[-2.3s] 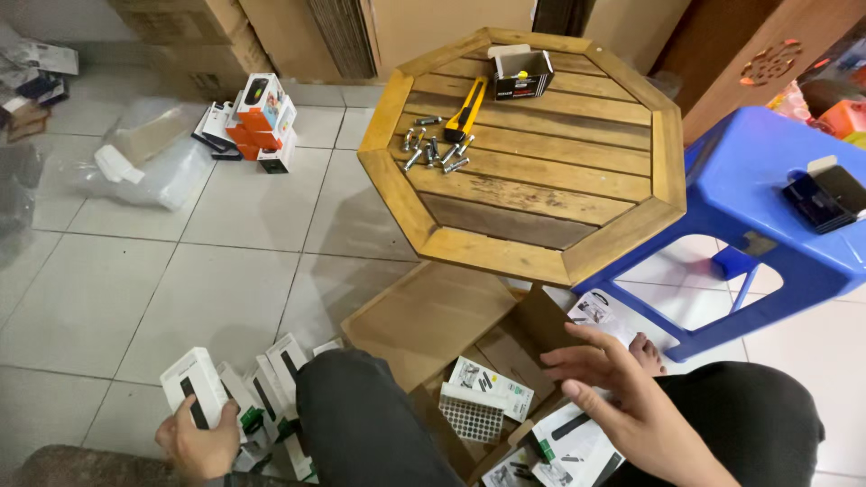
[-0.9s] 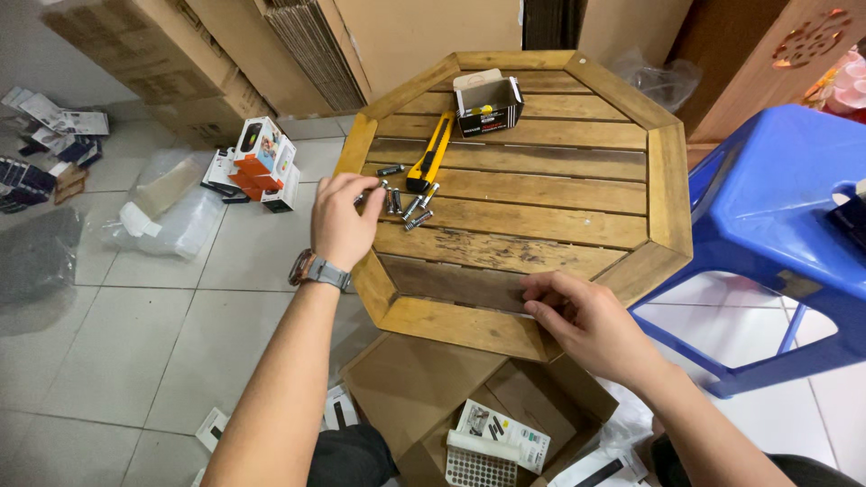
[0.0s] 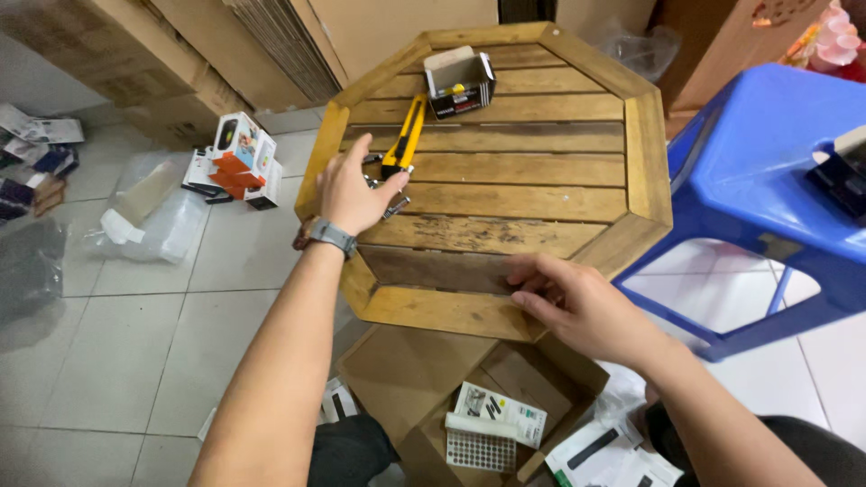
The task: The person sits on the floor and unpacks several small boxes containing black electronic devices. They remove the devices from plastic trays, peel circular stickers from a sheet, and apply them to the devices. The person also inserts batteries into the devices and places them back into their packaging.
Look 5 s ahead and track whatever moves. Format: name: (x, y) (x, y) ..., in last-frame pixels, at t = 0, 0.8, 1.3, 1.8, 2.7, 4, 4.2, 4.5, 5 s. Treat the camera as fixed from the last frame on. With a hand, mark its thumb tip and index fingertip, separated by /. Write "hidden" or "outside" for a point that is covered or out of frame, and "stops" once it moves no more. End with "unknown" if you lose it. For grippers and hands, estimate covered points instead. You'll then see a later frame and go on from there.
stack of white and green product boxes: (602, 457) (602, 457) (602, 457) outside outside outside outside stops
left hand: (419, 171)/(376, 122) outside outside outside outside outside outside outside outside
right hand: (524, 299)/(513, 270) (642, 420)/(641, 381) outside outside outside outside outside outside outside

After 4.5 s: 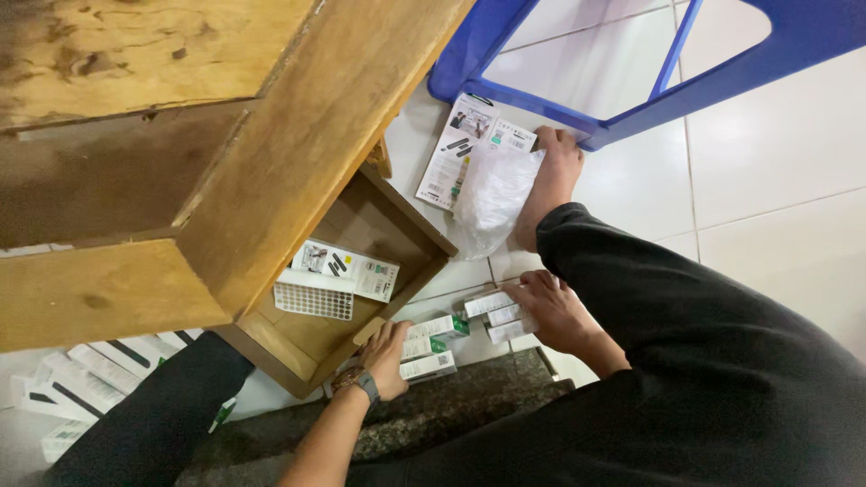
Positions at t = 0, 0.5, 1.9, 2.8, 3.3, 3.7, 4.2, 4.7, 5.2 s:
white and green product box: (346, 269) (346, 269) (346, 269) (231, 202) hidden hidden hidden hidden hidden
white and green product box: (425, 367) (424, 358) (372, 335) (330, 287) (330, 287) (330, 287) (293, 315) (256, 284) hidden
white and green product box: (422, 348) (420, 339) (376, 319) (325, 269) (325, 269) (325, 269) (303, 295) (270, 266) hidden
white and green product box: (433, 327) (434, 318) (321, 278) outside outside outside (271, 278) (215, 243) hidden
stack of white and green product boxes: (501, 315) (503, 311) (436, 275) outside stops
left hand: (407, 378)/(414, 320) (406, 369)/(414, 309) (328, 325)/(356, 269) (222, 210)/(242, 162) unknown
right hand: (530, 316)/(505, 285) (534, 325)/(511, 285) (446, 301)/(445, 241) outside unknown

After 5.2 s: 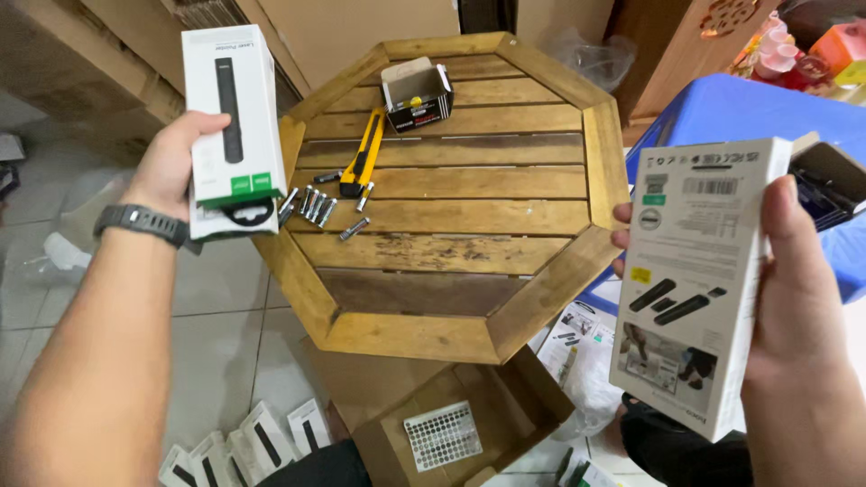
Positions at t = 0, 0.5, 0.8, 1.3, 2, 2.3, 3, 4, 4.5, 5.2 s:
open brown cardboard box: (447, 419) (447, 419) (447, 419) (442, 388) (161, 320) (215, 249) (214, 263) stops
sheet of round stickers: (442, 436) (442, 436) (442, 436) (444, 410) (257, 301) (282, 223) (287, 231) hidden hidden hidden
white and green product box: (693, 277) (628, 270) (664, 255) (658, 191) (607, 190) (611, 177) (640, 209) (530, 244) (535, 246) (500, 265)
white and green product box: (233, 115) (294, 48) (252, 30) stops
white and green product box: (233, 210) (303, 105) (269, 112) stops
white and green product box: (237, 229) (309, 136) (271, 129) stops
octagonal wooden table: (440, 196) (440, 196) (440, 196) (440, 196) (440, 196) (440, 196) (429, 142) (369, 170) stops
left hand: (240, 97)/(276, 89) (308, 15)/(318, 31) (139, 166)/(52, 166) (364, 353)/(357, 351) (51, 292)/(38, 288) (150, 271)/(141, 273) (394, 261)/(395, 253) (474, 209)/(472, 151) (474, 198)/(474, 162) (429, 153)/(420, 159)
right hand: (789, 182)/(665, 171) (678, 180)/(584, 188) (736, 160)/(630, 157) (724, 87)/(637, 103) (641, 87)/(571, 119) (638, 79)/(579, 115) (698, 112)/(607, 132) (578, 229)/(507, 218) (588, 202)/(521, 215) (541, 191)/(465, 226)

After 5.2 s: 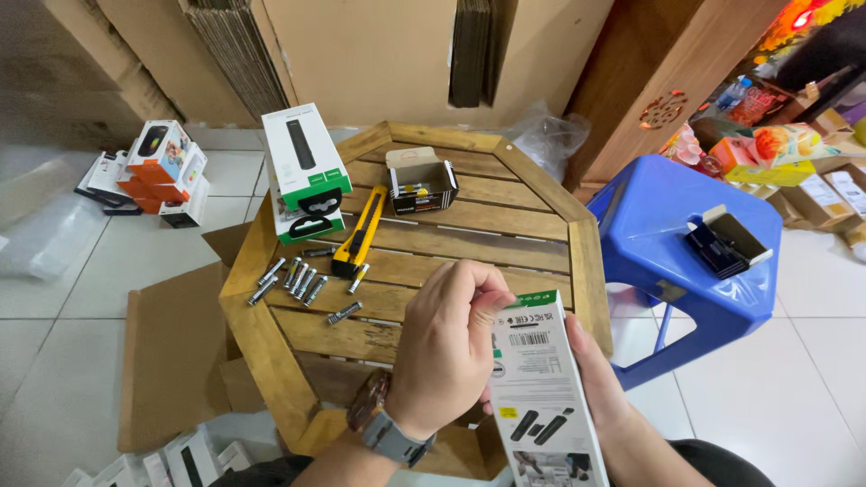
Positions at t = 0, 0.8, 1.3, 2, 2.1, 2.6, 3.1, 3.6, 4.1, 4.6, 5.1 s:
white and green product box: (544, 392) (570, 306) (568, 296) (566, 290) (564, 291) (570, 336) (505, 309) (493, 301) (504, 241) (493, 244) (493, 244)
white and green product box: (304, 152) (304, 152) (304, 152) (304, 152) (304, 152) (304, 152) (304, 152) (304, 152) (304, 152) (304, 154) (639, 343)
clear plastic tray with black device: hidden hidden hidden (435, 243) (433, 245) (455, 263) (523, 291) (526, 298) (512, 221) (500, 220) (500, 220)
left hand: (501, 288)/(492, 292) (534, 332)/(514, 287) (503, 299)/(468, 295) (410, 235)/(433, 228) (404, 238)/(418, 223) (400, 247)/(420, 235) (497, 269)/(453, 224) (519, 340)/(519, 282) (502, 262)/(521, 199) (332, 186)/(275, 138) (528, 341)/(573, 336)
right hand: (574, 315)/(490, 334) (539, 356)/(574, 259) (523, 330)/(537, 256) (527, 336)/(547, 246) (538, 346)/(547, 249) (532, 273)/(517, 238) (527, 340)/(540, 251) (529, 341)/(525, 247) (545, 302)/(568, 218) (556, 299)/(580, 232) (697, 332)/(590, 243)

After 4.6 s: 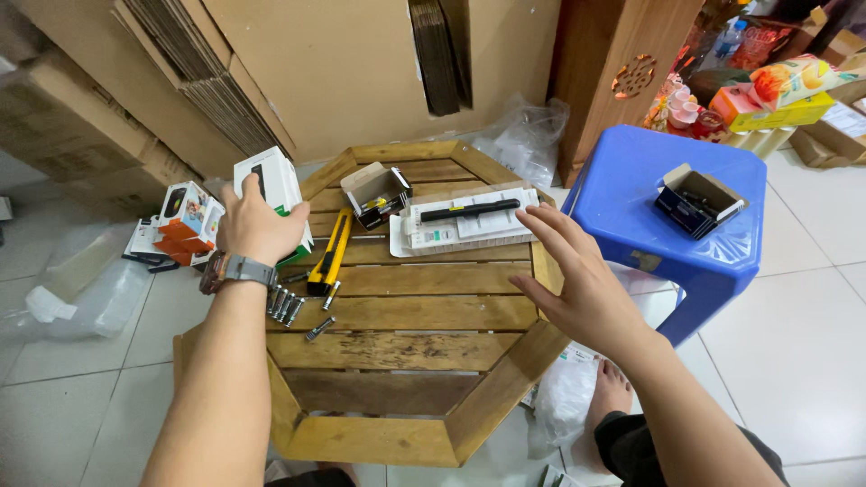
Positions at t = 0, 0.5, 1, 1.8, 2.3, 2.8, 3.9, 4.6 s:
white and green product box: (268, 187) (543, 310) (455, 369) (414, 403) (396, 408) (431, 359) (472, 311) (434, 308)
clear plastic tray with black device: hidden hidden hidden hidden hidden hidden (370, 291) (356, 274)
white paper leaflet: hidden hidden hidden hidden hidden hidden (362, 316) (329, 337)
left hand: (307, 211)/(253, 177) (470, 325)/(525, 314) (438, 335)/(423, 312) (394, 323)/(385, 326) (387, 347)/(369, 348) (412, 351)/(407, 329) (323, 294)/(338, 290) (293, 284)/(299, 282)
right hand: (514, 281)/(521, 213) (613, 291)/(534, 222) (517, 306)/(473, 339) (494, 322)/(447, 354) (495, 314)/(444, 338) (471, 371)/(461, 296) (515, 346)/(487, 288) (467, 270)/(454, 234)

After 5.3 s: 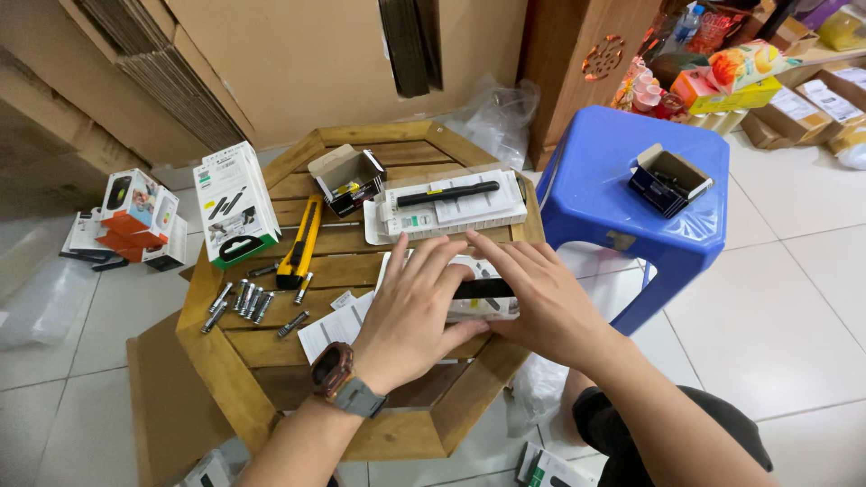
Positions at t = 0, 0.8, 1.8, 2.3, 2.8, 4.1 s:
clear plastic tray with black device: (467, 288) (463, 287) (519, 249) (497, 257) (474, 278) (432, 256)
white paper leaflet: (336, 330) (351, 326) (431, 290) (435, 299) stops
small white packet: (344, 300) hidden hidden (333, 343) hidden hidden
left hand: (480, 327)/(467, 277) (361, 352)/(348, 291) (436, 278)/(434, 237) (344, 349)/(323, 335) (420, 262)/(408, 242) (313, 222)/(246, 176)
right hand: (493, 324)/(473, 226) (488, 328)/(457, 242) (521, 302)/(521, 193) (505, 309)/(498, 205) (494, 328)/(477, 221) (467, 290)/(458, 217)

